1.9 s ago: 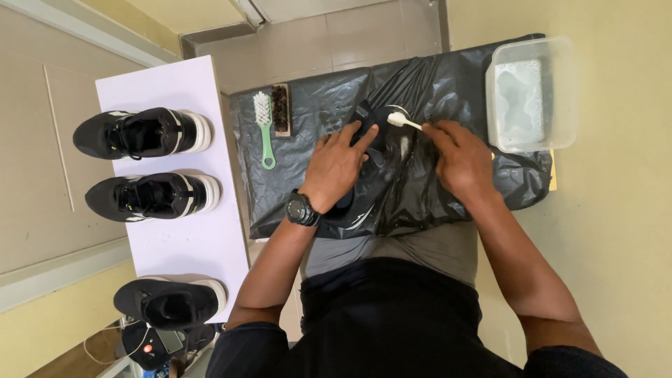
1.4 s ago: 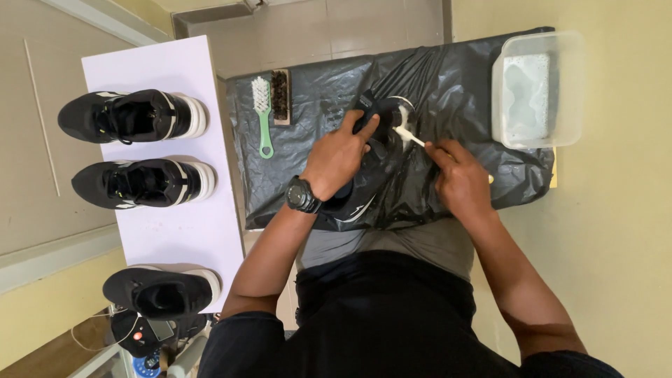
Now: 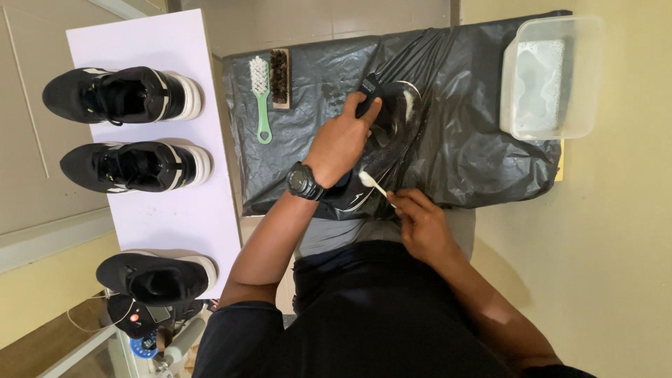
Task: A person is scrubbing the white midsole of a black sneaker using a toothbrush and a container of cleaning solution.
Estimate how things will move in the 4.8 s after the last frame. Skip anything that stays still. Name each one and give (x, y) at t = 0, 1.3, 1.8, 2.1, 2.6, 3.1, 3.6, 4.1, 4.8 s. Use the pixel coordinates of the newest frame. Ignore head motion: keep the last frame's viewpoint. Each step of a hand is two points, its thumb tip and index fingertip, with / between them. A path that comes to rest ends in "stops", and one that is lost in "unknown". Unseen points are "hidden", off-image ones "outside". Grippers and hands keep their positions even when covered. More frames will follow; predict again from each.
white and yellow toothbrush: (387, 195) (527, 148) (506, 149) (453, 161) (433, 105) (428, 137) (399, 186) (410, 170) (397, 183)
left hand: (366, 134)/(376, 103) (366, 136)/(379, 104) (366, 136)/(379, 104) (366, 136)/(379, 103) (367, 137)/(379, 104) (367, 136)/(379, 103) (367, 137)/(376, 105) (382, 119)/(386, 104) (396, 111)/(402, 100)
right hand: (399, 203)/(385, 198) (520, 171)/(529, 152) (505, 171)/(509, 152) (453, 179)/(458, 162) (443, 122)/(435, 110) (444, 155)/(426, 142) (413, 201)/(396, 194) (421, 186)/(410, 177) (409, 198)/(396, 187)

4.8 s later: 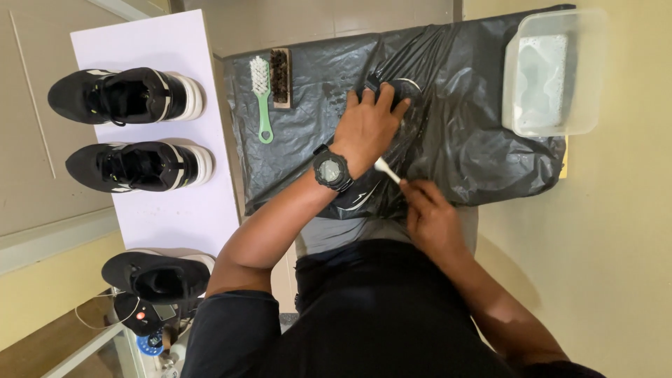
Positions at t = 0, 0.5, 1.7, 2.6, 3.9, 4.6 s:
white and yellow toothbrush: (400, 183) (384, 203) (378, 195) (382, 183) (400, 194) (431, 162)
left hand: (398, 111)/(404, 99) (395, 111)/(403, 101) (394, 112)/(399, 103) (396, 110)/(396, 103) (406, 104)/(397, 87) (391, 109)/(401, 103)
right hand: (412, 198)/(398, 186) (395, 213)/(385, 206) (390, 205)/(379, 199) (395, 194)/(380, 188) (412, 208)/(397, 200) (442, 178)/(431, 169)

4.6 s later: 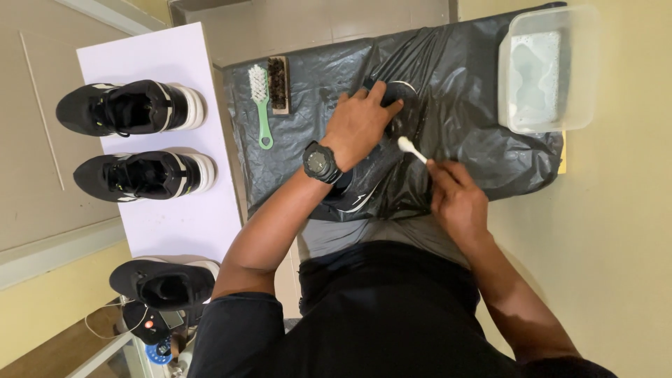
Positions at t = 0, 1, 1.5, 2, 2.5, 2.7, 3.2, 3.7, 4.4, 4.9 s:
white and yellow toothbrush: (427, 162) (389, 200) (434, 140) (436, 125) (409, 179) (421, 162) (434, 108) (420, 149) (426, 118) (461, 143)
left hand: (386, 111)/(395, 104) (395, 111)/(392, 101) (384, 109)/(396, 101) (384, 99)/(388, 90) (384, 102)/(388, 87) (382, 101)/(387, 88) (387, 97)/(386, 91) (384, 99)/(387, 88) (381, 101)/(390, 85) (378, 105)/(389, 86)
right hand: (439, 177)/(427, 169) (400, 209)/(389, 208) (450, 158)/(436, 144) (449, 141)/(437, 129) (423, 196)/(409, 188) (434, 177)/(419, 167) (449, 123)/(436, 113) (432, 166)/(420, 155) (440, 130)/(427, 123) (464, 162)/(467, 142)

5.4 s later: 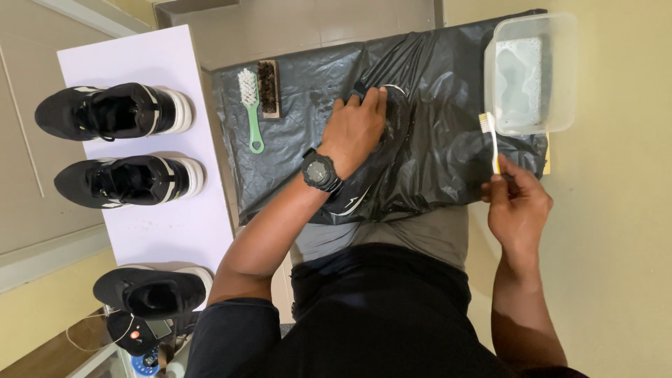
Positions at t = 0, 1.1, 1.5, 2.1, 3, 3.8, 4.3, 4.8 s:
white and yellow toothbrush: (496, 155) (507, 151) (499, 149) (419, 115) (417, 144) (424, 127) (410, 174) (430, 117)
right hand: (500, 177)/(501, 160) (514, 173)/(510, 153) (504, 171)/(505, 151) (431, 131)/(423, 123) (428, 160)/(417, 150) (434, 145)/(425, 131) (426, 190)/(408, 178) (441, 133)/(431, 122)

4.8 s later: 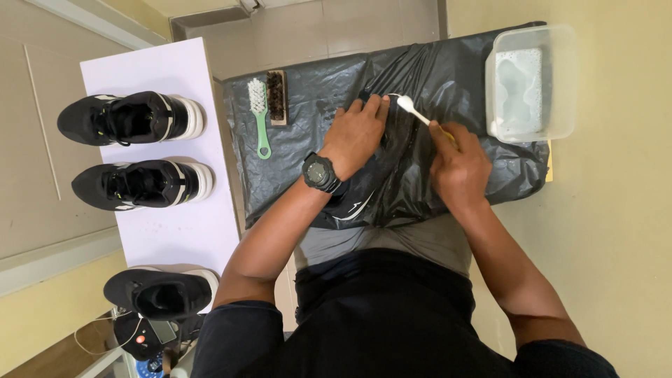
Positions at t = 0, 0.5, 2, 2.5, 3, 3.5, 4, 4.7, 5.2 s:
white and yellow toothbrush: (430, 124) (423, 163) (416, 172) (423, 165) (436, 116) (422, 164) (420, 167) (429, 125) (418, 159)
right hand: (441, 139)/(431, 128) (433, 185)/(421, 166) (428, 192)/(414, 177) (436, 187)/(423, 171) (448, 131)/(437, 120) (433, 182)/(419, 168) (434, 184)/(419, 172) (442, 142)/(430, 129) (433, 179)/(418, 165)

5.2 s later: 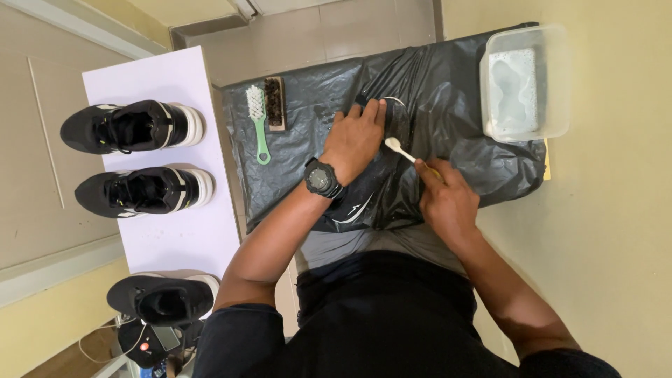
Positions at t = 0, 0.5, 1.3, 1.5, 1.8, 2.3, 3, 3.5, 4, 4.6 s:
white and yellow toothbrush: (416, 161) (436, 128) (521, 99) (536, 101) (561, 121) (533, 153) (392, 200) (417, 158) (393, 192) (374, 214)
black strap sneaker with white midsole: (363, 161) (366, 163) (371, 162) (372, 163) (374, 161) (367, 152) (368, 147) (369, 146) (368, 146) (363, 145)
left hand: (373, 123)/(381, 102) (371, 131)/(382, 108) (366, 215)/(357, 182) (363, 212)/(366, 189) (362, 207)/(356, 190) (353, 198)/(346, 186) (375, 217)/(341, 170) (373, 216)/(337, 168) (372, 216)/(333, 167) (367, 215)/(330, 170)
right hand: (431, 180)/(416, 167) (452, 147)/(441, 127) (541, 134)/(529, 128) (551, 144)/(543, 129) (565, 153)/(569, 124) (536, 176)/(540, 149) (406, 209)/(391, 197) (431, 171)/(419, 162) (405, 206)/(394, 193) (392, 224)/(375, 216)

